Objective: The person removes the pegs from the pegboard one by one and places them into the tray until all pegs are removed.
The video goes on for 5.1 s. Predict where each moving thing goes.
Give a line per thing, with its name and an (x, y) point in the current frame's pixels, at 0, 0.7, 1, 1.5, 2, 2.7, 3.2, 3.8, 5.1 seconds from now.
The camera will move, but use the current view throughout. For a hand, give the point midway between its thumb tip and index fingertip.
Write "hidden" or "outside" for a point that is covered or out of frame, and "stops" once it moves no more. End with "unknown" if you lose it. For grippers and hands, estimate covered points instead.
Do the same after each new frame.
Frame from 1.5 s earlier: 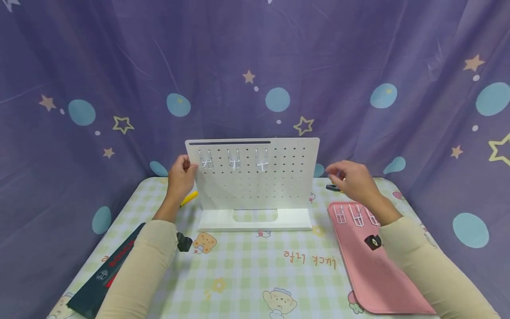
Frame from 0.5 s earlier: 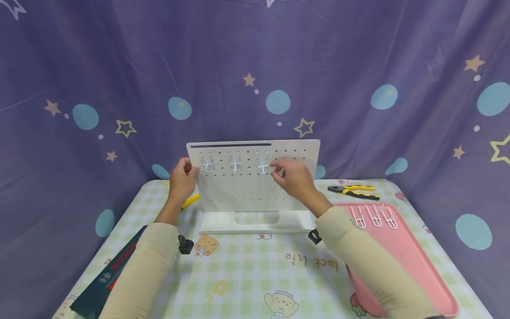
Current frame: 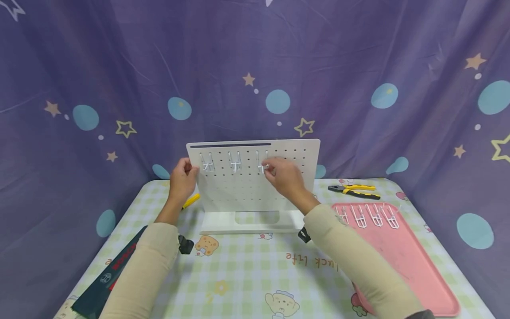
white wire peg hook: (262, 165) (262, 166) (262, 165) (281, 172) (319, 194) (347, 233) (351, 242) stops
right hand: (258, 166) (258, 165) (258, 166) (277, 176) (313, 197) (342, 233) (346, 242) (353, 236) (279, 178)

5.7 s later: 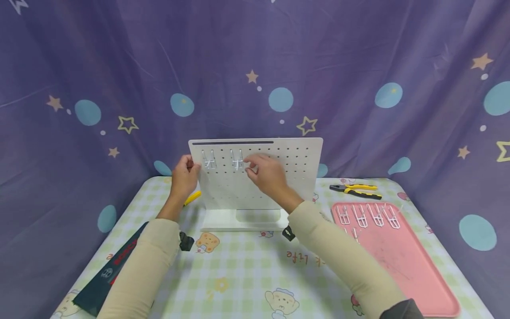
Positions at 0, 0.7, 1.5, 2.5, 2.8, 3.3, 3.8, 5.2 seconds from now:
white wire peg hook: (237, 161) (237, 162) (236, 161) (256, 170) (273, 174) (311, 180) (343, 192) (372, 240)
right hand: (240, 165) (232, 162) (231, 162) (250, 172) (269, 176) (305, 182) (337, 194) (365, 239)

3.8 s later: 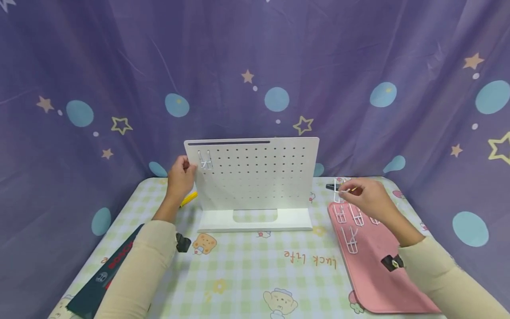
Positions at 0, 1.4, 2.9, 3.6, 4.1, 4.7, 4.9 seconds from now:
white wire peg hook: (339, 191) (369, 238) stops
right hand: (333, 193) (362, 238) (348, 201) (293, 172) (247, 167) (205, 165) (203, 164)

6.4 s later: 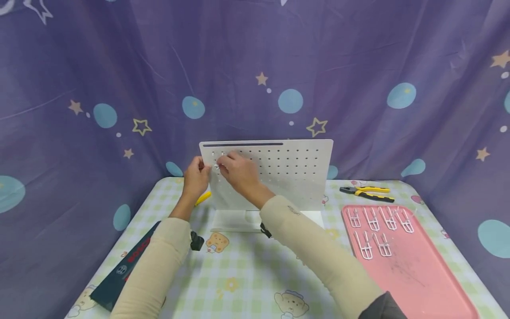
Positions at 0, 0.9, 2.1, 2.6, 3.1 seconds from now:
white wire peg hook: (218, 165) (274, 181) (388, 207) (403, 241) (401, 245)
right hand: (214, 164) (271, 182) (382, 208) (397, 240) (394, 245)

